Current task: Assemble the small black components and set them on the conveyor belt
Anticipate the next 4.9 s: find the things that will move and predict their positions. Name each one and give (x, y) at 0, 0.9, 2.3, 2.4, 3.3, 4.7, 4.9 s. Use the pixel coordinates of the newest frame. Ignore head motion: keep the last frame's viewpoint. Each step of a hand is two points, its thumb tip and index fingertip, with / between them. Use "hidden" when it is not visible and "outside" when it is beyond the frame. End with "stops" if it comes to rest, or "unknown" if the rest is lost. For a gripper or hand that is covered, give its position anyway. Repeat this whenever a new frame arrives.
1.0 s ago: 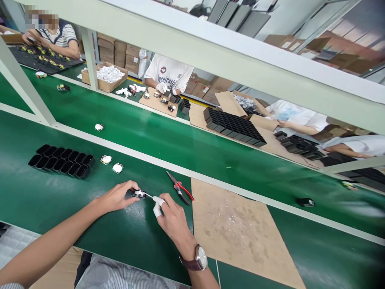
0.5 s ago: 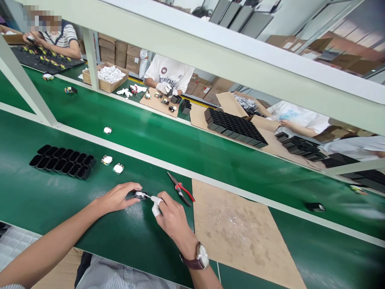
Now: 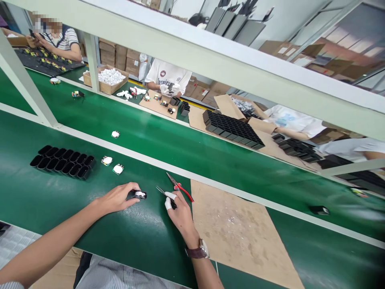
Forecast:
metal tweezers: (164, 193) (165, 189) (160, 183) (158, 182) (166, 192) stops
black plastic housing: (138, 195) (179, 189) (173, 153) stops
black plastic housing: hidden hidden hidden (89, 170) (127, 182) (131, 190) (132, 191)
white-capped circuit insert: (115, 134) (115, 134) (115, 134) (115, 134) (142, 187) (140, 194) (140, 194)
left hand: (137, 199)/(141, 189) (144, 179)/(142, 177) (113, 174)/(114, 166) (98, 173)/(95, 169) (133, 190)/(125, 191) (133, 196)/(139, 178) (132, 196)/(139, 178)
right hand: (170, 197)/(165, 192) (149, 197)/(144, 193) (166, 189)/(159, 186) (164, 189)/(157, 186) (149, 196)/(142, 184) (146, 199)/(140, 188) (144, 199)/(138, 189)

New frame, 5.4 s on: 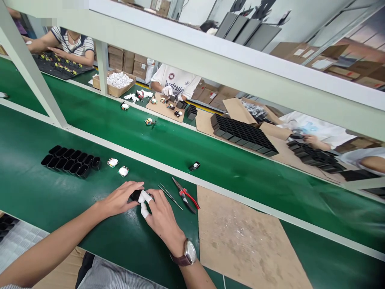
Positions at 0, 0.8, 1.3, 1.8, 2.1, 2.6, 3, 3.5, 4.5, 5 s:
metal tweezers: (171, 197) (167, 194) (150, 195) (149, 196) (160, 190) (160, 186) (172, 192) stops
black plastic housing: (137, 195) (139, 194) (138, 194) (137, 194) (139, 193) (145, 193) (150, 175) (162, 167) (165, 199) (165, 199)
left hand: (137, 201)/(145, 184) (139, 199)/(143, 196) (137, 198)/(140, 187) (138, 198)/(143, 189) (138, 199)/(143, 192) (140, 194)/(143, 191) (141, 170)/(137, 168) (150, 167)/(150, 164) (156, 202)/(155, 194) (155, 201)/(153, 193)
right hand: (147, 202)/(140, 197) (163, 198)/(162, 187) (159, 204)/(153, 206) (159, 203)/(151, 204) (165, 195)/(159, 190) (156, 194)/(151, 187) (151, 202)/(144, 198) (167, 191)/(167, 183) (156, 204)/(161, 186) (155, 204)/(159, 186)

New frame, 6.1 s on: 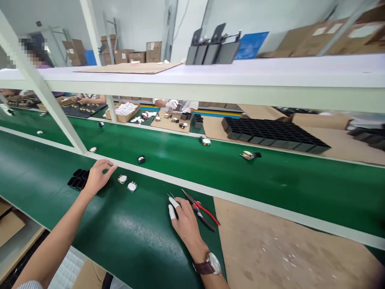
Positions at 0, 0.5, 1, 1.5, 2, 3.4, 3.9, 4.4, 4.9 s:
metal tweezers: (173, 199) (173, 199) (173, 199) (173, 199) (173, 199) (173, 199) (173, 199) (158, 209) (158, 211)
black plastic housing: hidden (106, 179) (141, 207) (145, 210) (145, 210) (145, 212) (144, 213) (145, 209) (145, 210)
white-capped circuit insert: (132, 186) (132, 187) (157, 206) (159, 208) (159, 206) (147, 210) stops
white-capped circuit insert: (93, 149) (93, 149) (93, 149) (112, 157) (136, 185) stops
left hand: (116, 167)/(112, 171) (110, 187)/(110, 185) (145, 218)/(148, 201) (120, 154)/(119, 149) (140, 192)/(145, 182) (148, 219)/(151, 195) (147, 220)/(151, 195) (147, 213)/(149, 194) (147, 215)/(149, 195)
right hand: (173, 207)/(169, 199) (134, 193)/(131, 188) (167, 214)/(156, 200) (164, 212)/(159, 199) (164, 213)/(158, 201) (153, 220)/(150, 206) (151, 220)/(150, 212) (170, 216)/(163, 210) (170, 218)/(166, 219)

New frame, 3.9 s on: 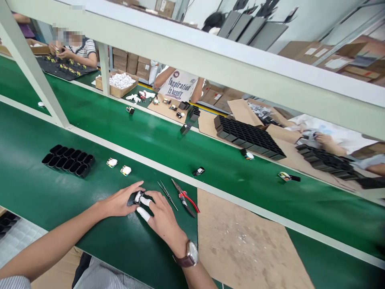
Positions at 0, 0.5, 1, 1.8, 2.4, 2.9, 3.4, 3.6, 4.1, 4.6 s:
metal tweezers: (168, 196) (151, 197) (151, 198) (149, 197) (149, 198) (165, 202) (161, 196) stops
black plastic housing: (135, 198) (136, 195) (135, 195) (135, 195) (135, 197) (136, 196) (141, 196) (144, 195) (146, 186) (139, 143)
left hand: (137, 205)/(144, 182) (138, 199)/(141, 181) (138, 200)/(142, 181) (138, 200)/(142, 181) (139, 201)/(142, 194) (137, 201)/(139, 190) (138, 202)/(142, 203) (139, 190)/(138, 190) (137, 181)/(135, 183) (141, 143)/(137, 143)
right hand: (142, 206)/(141, 198) (161, 203)/(155, 197) (162, 205)/(156, 205) (160, 205)/(155, 208) (160, 205)/(155, 210) (172, 208)/(166, 202) (163, 198)/(160, 192) (163, 197)/(160, 190) (166, 201)/(160, 192) (173, 204)/(165, 193)

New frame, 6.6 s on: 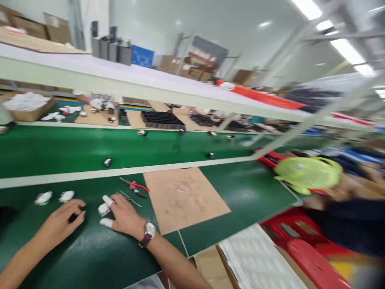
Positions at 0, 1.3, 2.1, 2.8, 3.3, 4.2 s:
metal tweezers: (129, 198) (129, 198) (129, 198) (129, 198) (129, 198) (114, 205)
white-capped circuit insert: (104, 209) (83, 216) (71, 217) (70, 215) (69, 214) (74, 213)
right hand: (100, 223)/(103, 203) (104, 215)/(99, 204) (95, 217)/(86, 206) (93, 216)/(84, 211) (93, 218)/(85, 209) (118, 206)/(111, 203)

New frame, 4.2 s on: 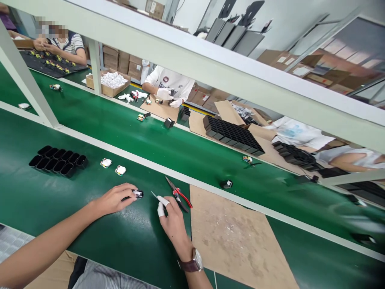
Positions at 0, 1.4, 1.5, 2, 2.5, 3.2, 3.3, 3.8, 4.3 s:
metal tweezers: (159, 199) (144, 194) (144, 194) (146, 195) (157, 191) (191, 191) stops
black plastic housing: (137, 193) (136, 193) (136, 194) (136, 194) (138, 192) (142, 192) (142, 192) (123, 140) (131, 142)
white-capped circuit insert: (138, 193) (138, 193) (138, 193) (139, 194) (140, 192) (130, 159) (129, 155) (124, 138) (131, 141)
white-capped circuit insert: (24, 106) (24, 106) (24, 106) (24, 106) (24, 106) (24, 106) (24, 106) (24, 106) (103, 130)
left hand: (135, 198)/(136, 199) (135, 199)/(135, 187) (135, 199)/(135, 187) (136, 199)/(140, 191) (135, 198)/(142, 197) (142, 188)/(141, 188) (141, 188)/(140, 187) (124, 142)/(124, 133) (106, 134)/(108, 133)
right hand: (164, 204)/(158, 196) (154, 200)/(148, 202) (155, 201)/(148, 202) (156, 202)/(149, 203) (161, 194)/(156, 189) (140, 198)/(146, 182) (140, 199)/(147, 182) (165, 192)/(159, 186) (162, 190)/(158, 185)

